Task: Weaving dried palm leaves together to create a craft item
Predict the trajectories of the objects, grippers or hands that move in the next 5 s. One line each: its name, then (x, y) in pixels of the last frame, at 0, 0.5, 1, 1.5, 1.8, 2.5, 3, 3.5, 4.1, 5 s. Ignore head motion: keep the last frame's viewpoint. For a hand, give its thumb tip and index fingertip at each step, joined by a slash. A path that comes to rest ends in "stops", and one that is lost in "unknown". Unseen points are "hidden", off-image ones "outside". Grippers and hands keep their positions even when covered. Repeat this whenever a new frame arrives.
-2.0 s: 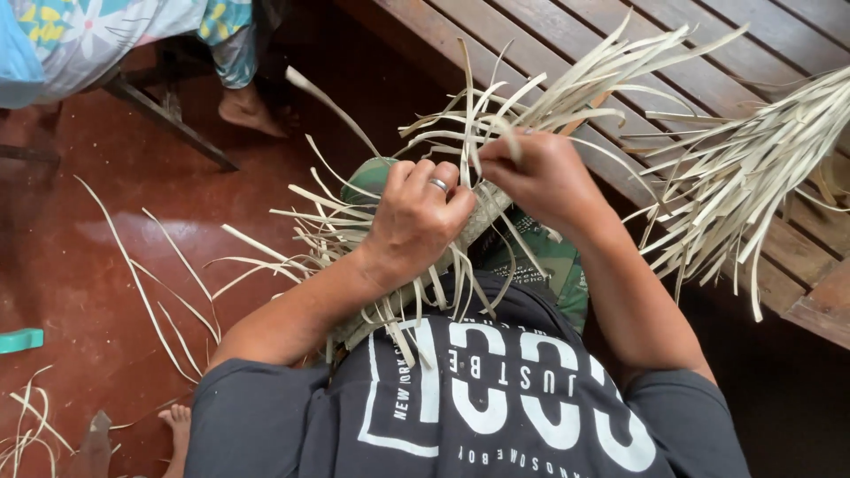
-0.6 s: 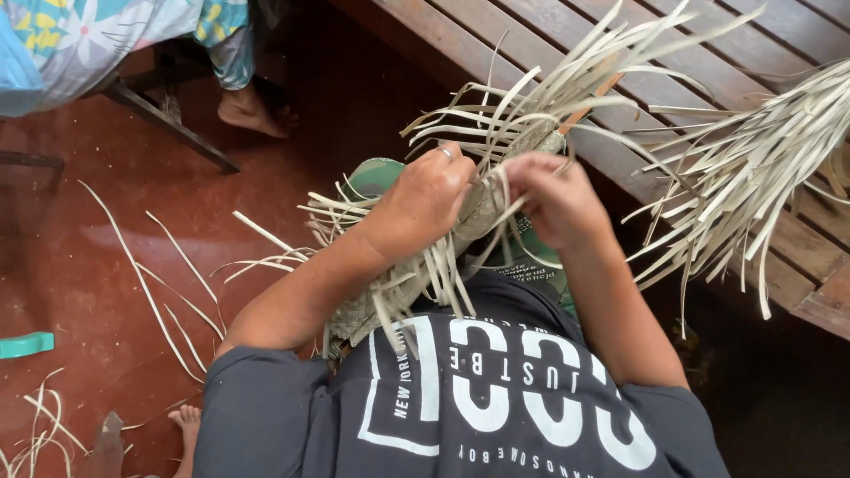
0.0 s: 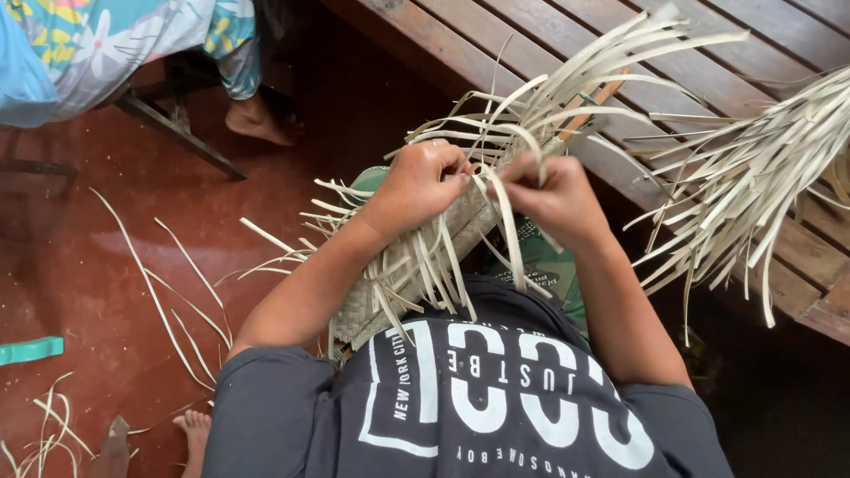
left hand: (467, 179)/(460, 181) (475, 171)/(462, 176) (481, 170)/(487, 162) (480, 172)/(478, 166) (483, 169)/(482, 170) (487, 162)/(490, 153) (492, 156)/(490, 156) (501, 144)/(488, 150) (438, 151)/(432, 165) (460, 150)/(481, 148)
right hand: (481, 190)/(485, 189) (473, 202)/(483, 206) (505, 165)/(512, 153) (506, 195)/(519, 195) (521, 172)/(538, 182) (501, 169)/(512, 164) (508, 178)/(515, 177) (590, 167)/(558, 180) (463, 160)/(467, 107) (493, 153)/(496, 140)

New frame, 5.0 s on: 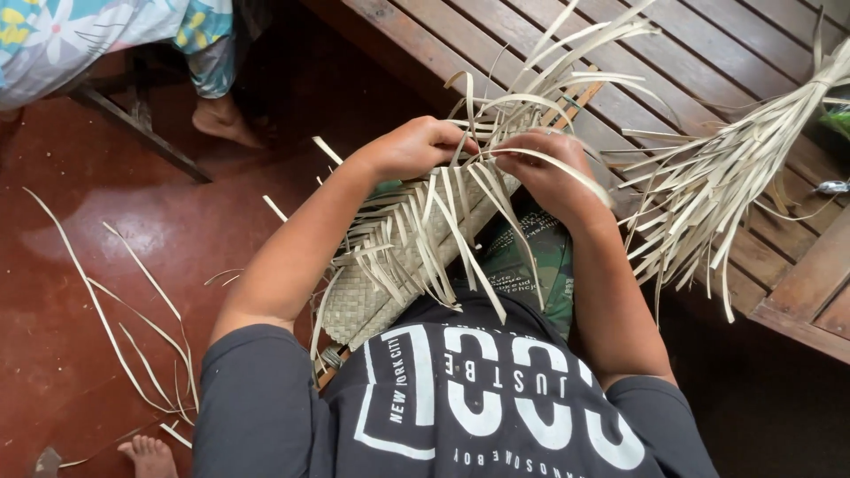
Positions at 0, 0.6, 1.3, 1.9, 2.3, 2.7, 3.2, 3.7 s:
left hand: (458, 157)/(478, 156) (484, 161)/(492, 146) (454, 145)/(453, 135) (434, 163)/(471, 178) (523, 265)/(519, 270) (456, 168)/(460, 164) (429, 167)/(434, 159) (459, 168)/(439, 160)
right hand: (492, 160)/(495, 148) (496, 174)/(502, 163) (489, 156)/(485, 159) (465, 175)/(465, 175) (419, 198)/(431, 190) (506, 166)/(491, 150) (488, 172)/(483, 173) (475, 168)/(477, 165)

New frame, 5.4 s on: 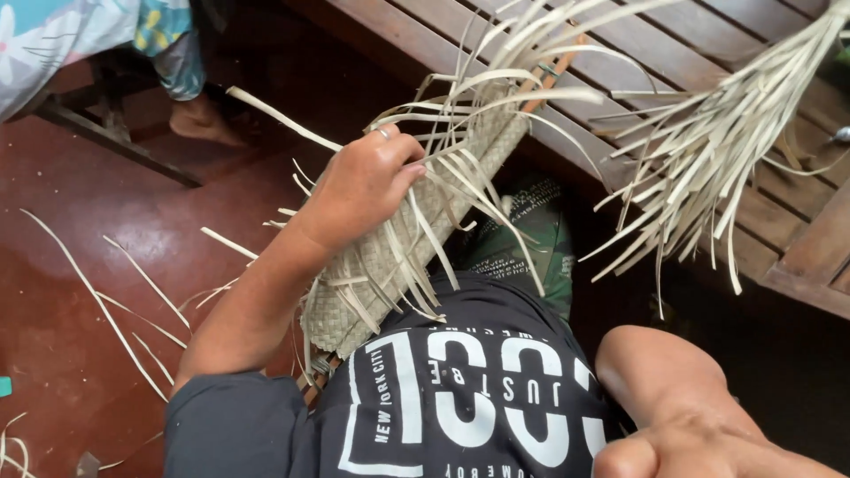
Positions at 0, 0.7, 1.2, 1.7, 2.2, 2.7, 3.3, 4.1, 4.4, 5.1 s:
partly woven palm leaf piece: (416, 219) (413, 223) (417, 219) (411, 223) (398, 240) (361, 245) (374, 236) (371, 237) stops
left hand: (424, 169)/(418, 159) (420, 175)/(416, 168) (419, 171)/(412, 176) (417, 175)/(409, 187) (402, 206)/(406, 217) (358, 191)/(342, 211) (388, 201)/(377, 215) (376, 189)/(370, 203) (374, 178)/(367, 174) (381, 189)/(359, 181)

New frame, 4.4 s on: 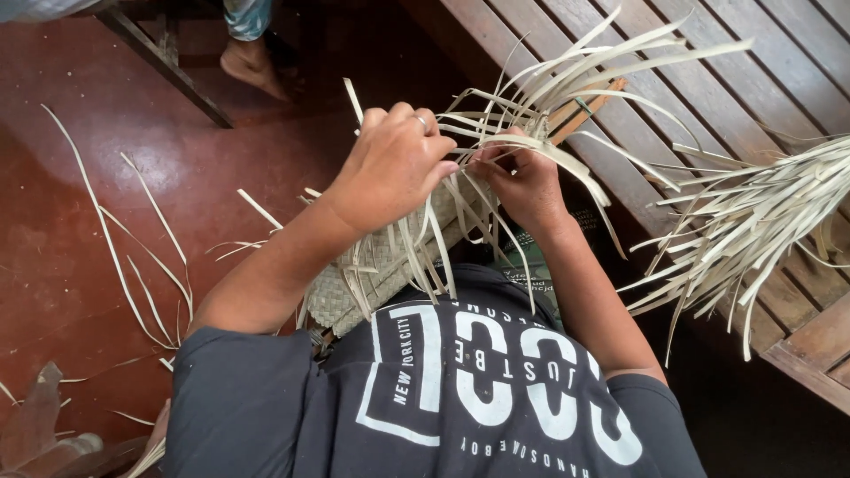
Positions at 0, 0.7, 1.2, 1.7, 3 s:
left hand: (452, 165)/(444, 160) (452, 177)/(432, 164) (470, 169)/(456, 175) (469, 173)/(461, 181) (477, 173)/(469, 178)
right hand: (465, 165)/(481, 160) (465, 165)/(478, 166) (489, 167)/(500, 161) (491, 151)/(495, 144) (482, 195)/(487, 190)

